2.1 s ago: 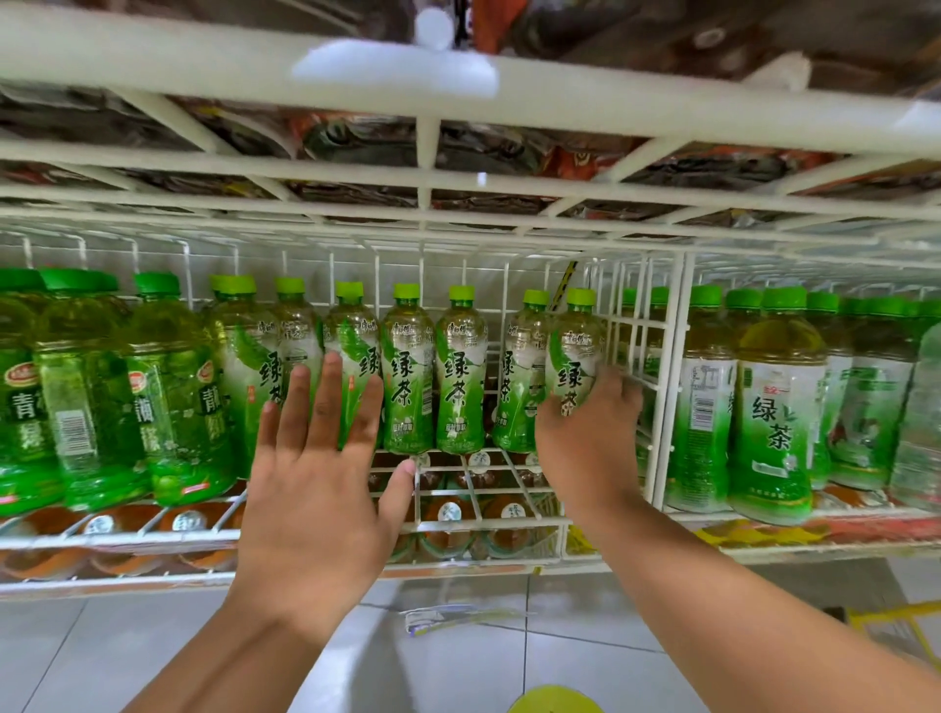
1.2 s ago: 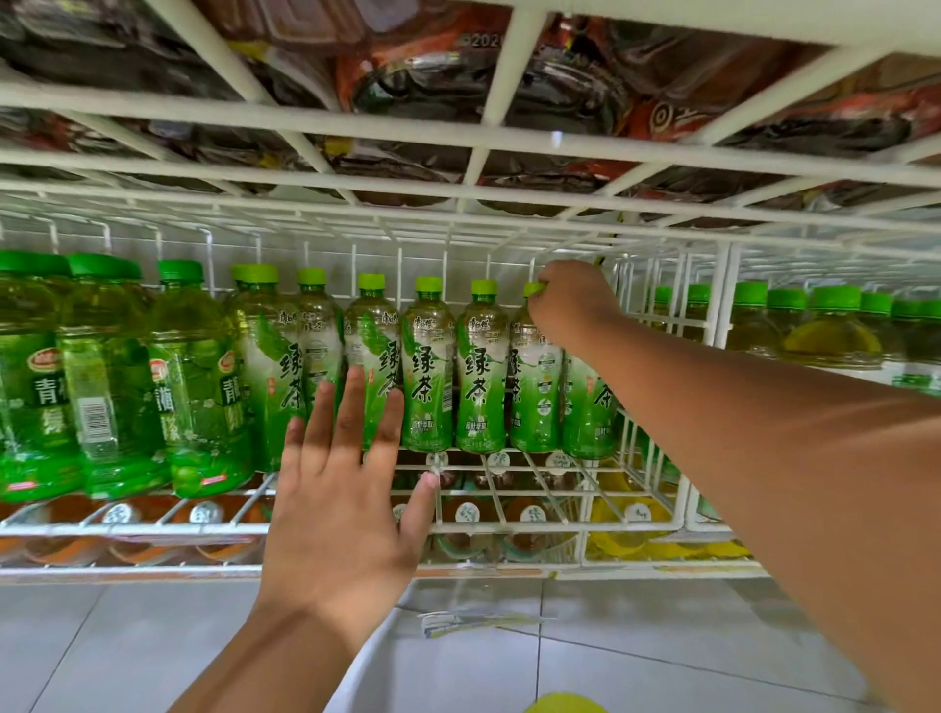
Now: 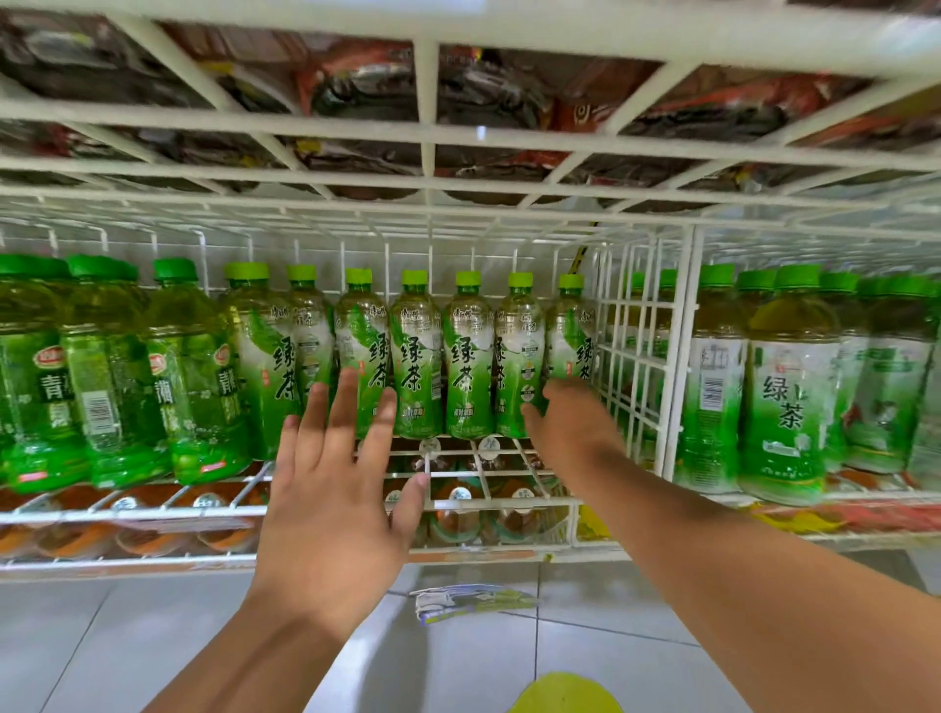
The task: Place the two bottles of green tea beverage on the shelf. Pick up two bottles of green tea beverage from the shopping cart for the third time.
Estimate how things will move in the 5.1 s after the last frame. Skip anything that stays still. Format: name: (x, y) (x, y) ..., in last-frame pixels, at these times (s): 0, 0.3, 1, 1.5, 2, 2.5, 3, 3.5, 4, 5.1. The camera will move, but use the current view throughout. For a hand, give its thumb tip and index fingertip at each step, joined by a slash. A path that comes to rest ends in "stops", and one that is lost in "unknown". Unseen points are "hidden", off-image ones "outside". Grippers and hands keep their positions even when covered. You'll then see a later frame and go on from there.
left hand: (415, 475)/(381, 400) (412, 472)/(373, 395) (572, 538)/(497, 369) unknown
right hand: (522, 401)/(546, 389) (514, 434)/(533, 371) (625, 515)/(660, 384) unknown

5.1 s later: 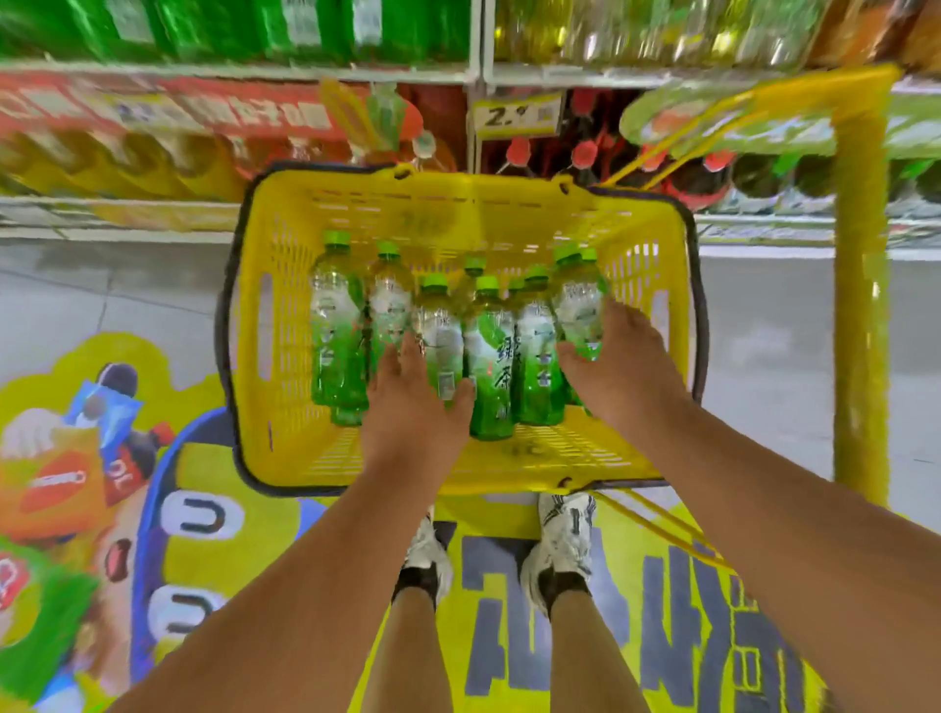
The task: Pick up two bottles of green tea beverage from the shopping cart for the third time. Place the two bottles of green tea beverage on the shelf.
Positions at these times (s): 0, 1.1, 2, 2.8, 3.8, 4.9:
green tea bottle with lime cap: (581, 320) (614, 338) hidden hidden hidden hidden
left hand: (464, 376)/(402, 329) (453, 374)/(419, 367) unknown
right hand: (562, 341)/(611, 296) (578, 344)/(611, 330) unknown

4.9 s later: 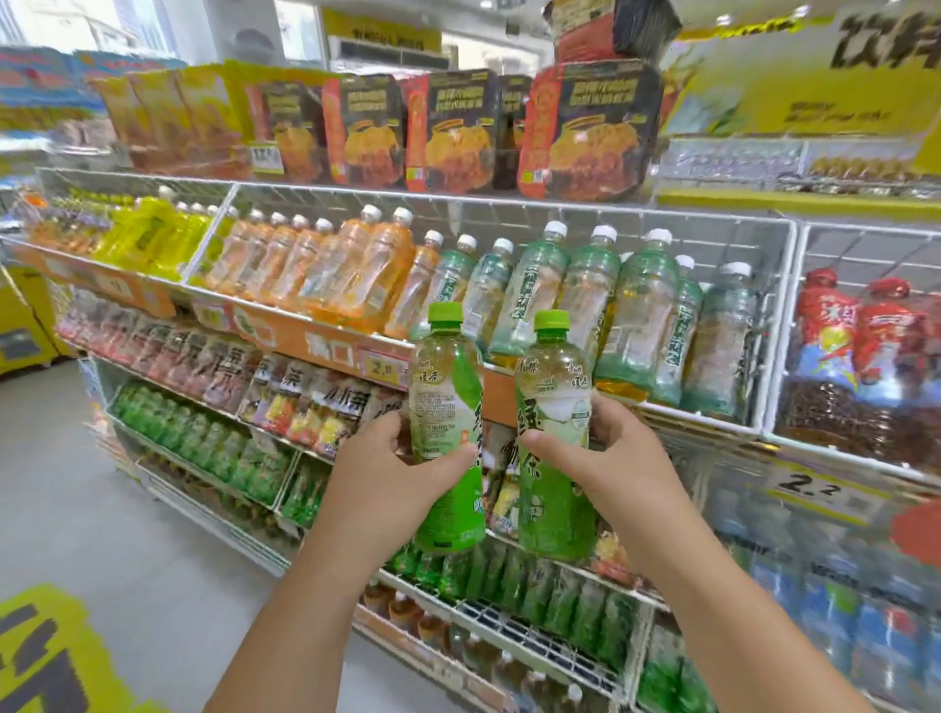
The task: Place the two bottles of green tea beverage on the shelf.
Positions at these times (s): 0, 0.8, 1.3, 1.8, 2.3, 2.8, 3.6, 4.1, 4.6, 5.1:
green tea bottle with lime cap: (445, 429) (443, 494) (471, 622) (496, 613) (499, 563) stops
green tea bottle with lime cap: (554, 435) (504, 518) (511, 634) (540, 645) (537, 608) (527, 572) stops
left hand: (471, 445)/(451, 430) (455, 511)/(448, 492) (475, 650)/(472, 624) (508, 632)/(495, 619) (511, 574)/(497, 567) (508, 574)/(483, 556) (508, 578)/(487, 556) (494, 590)/(494, 553) (499, 607)/(492, 572) (476, 668)/(472, 608)
right hand: (528, 435)/(563, 402) (484, 524)/(511, 502) (496, 646)/(510, 624) (527, 648)/(541, 636) (523, 602)/(539, 596) (517, 571)/(530, 574) (510, 576)/(528, 583) (514, 600)/(536, 571) (513, 616)/(536, 583) (510, 657)/(547, 613)

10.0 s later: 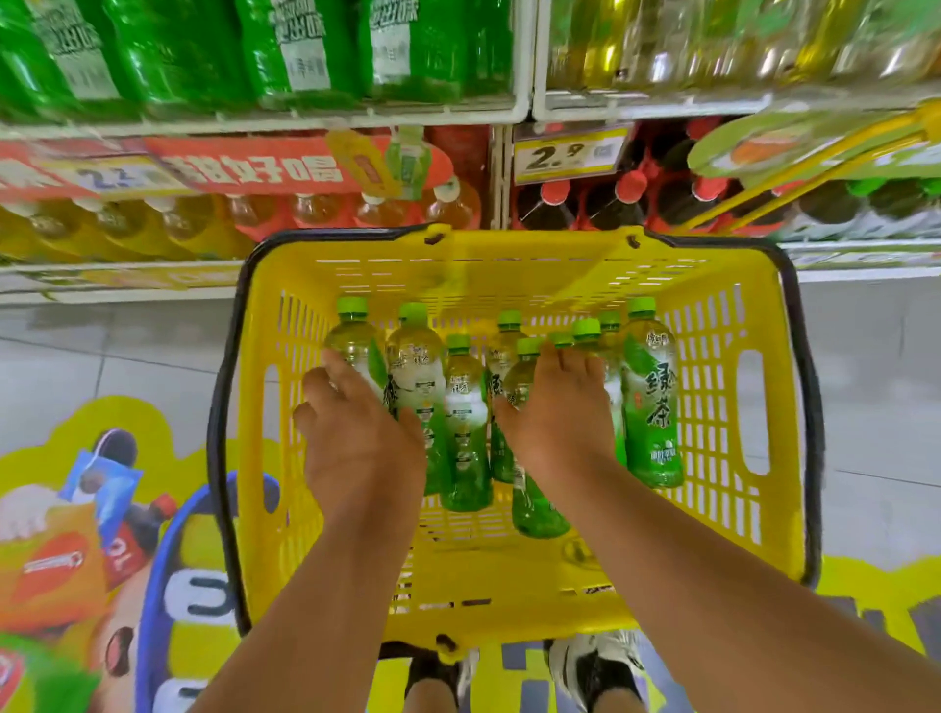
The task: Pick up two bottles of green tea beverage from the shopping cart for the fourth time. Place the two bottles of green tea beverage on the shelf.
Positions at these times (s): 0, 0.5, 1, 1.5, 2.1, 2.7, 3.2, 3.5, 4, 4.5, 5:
green tea bottle with lime cap: (357, 382) (360, 396) (362, 404) (379, 412) (324, 354) hidden hidden hidden hidden hidden hidden
green tea bottle with lime cap: (532, 438) (528, 441) (527, 449) (524, 448) (828, 466) hidden hidden hidden hidden hidden hidden
left hand: (408, 401)/(318, 350) (396, 422)/(329, 378) (395, 431)/(321, 389) (399, 441)/(334, 393) (301, 408)/(201, 336) unknown
right hand: (495, 394)/(552, 342) (496, 414)/(548, 342) (496, 426)/(531, 407) (502, 448)/(527, 418) (784, 414)/(819, 377) unknown

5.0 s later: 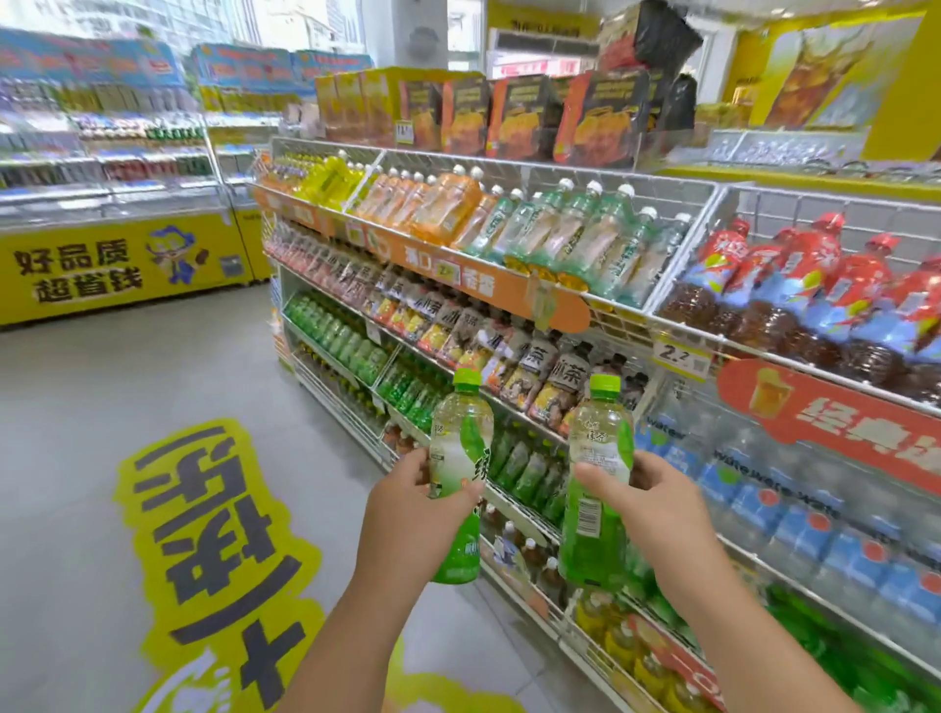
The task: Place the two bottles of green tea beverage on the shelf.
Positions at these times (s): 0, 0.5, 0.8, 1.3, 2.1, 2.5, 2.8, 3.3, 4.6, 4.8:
green tea bottle with lime cap: (460, 476) (438, 349) (429, 310) (454, 338) (497, 476) (516, 484) (537, 471) (545, 476) (537, 466) (537, 466)
green tea bottle with lime cap: (598, 482) (520, 356) (485, 324) (482, 355) (522, 500) (541, 505) (555, 488) (562, 489) (551, 475) (551, 475)
left hand: (478, 483)/(455, 459) (456, 351)/(434, 339) (443, 310)/(425, 299) (464, 349)/(459, 336) (502, 491)/(499, 476) (524, 492)/(517, 480) (542, 481)/(536, 471) (553, 485)/(543, 470) (524, 481)/(529, 457) (516, 473)/(521, 454)
right hand: (580, 460)/(591, 452) (509, 337)/(520, 338) (483, 312)/(496, 314) (475, 350)/(506, 359) (517, 502)/(531, 503) (539, 503)/(547, 506) (551, 482)/(560, 490) (557, 480)/(574, 488) (542, 488)/(567, 478) (526, 483)/(553, 472)

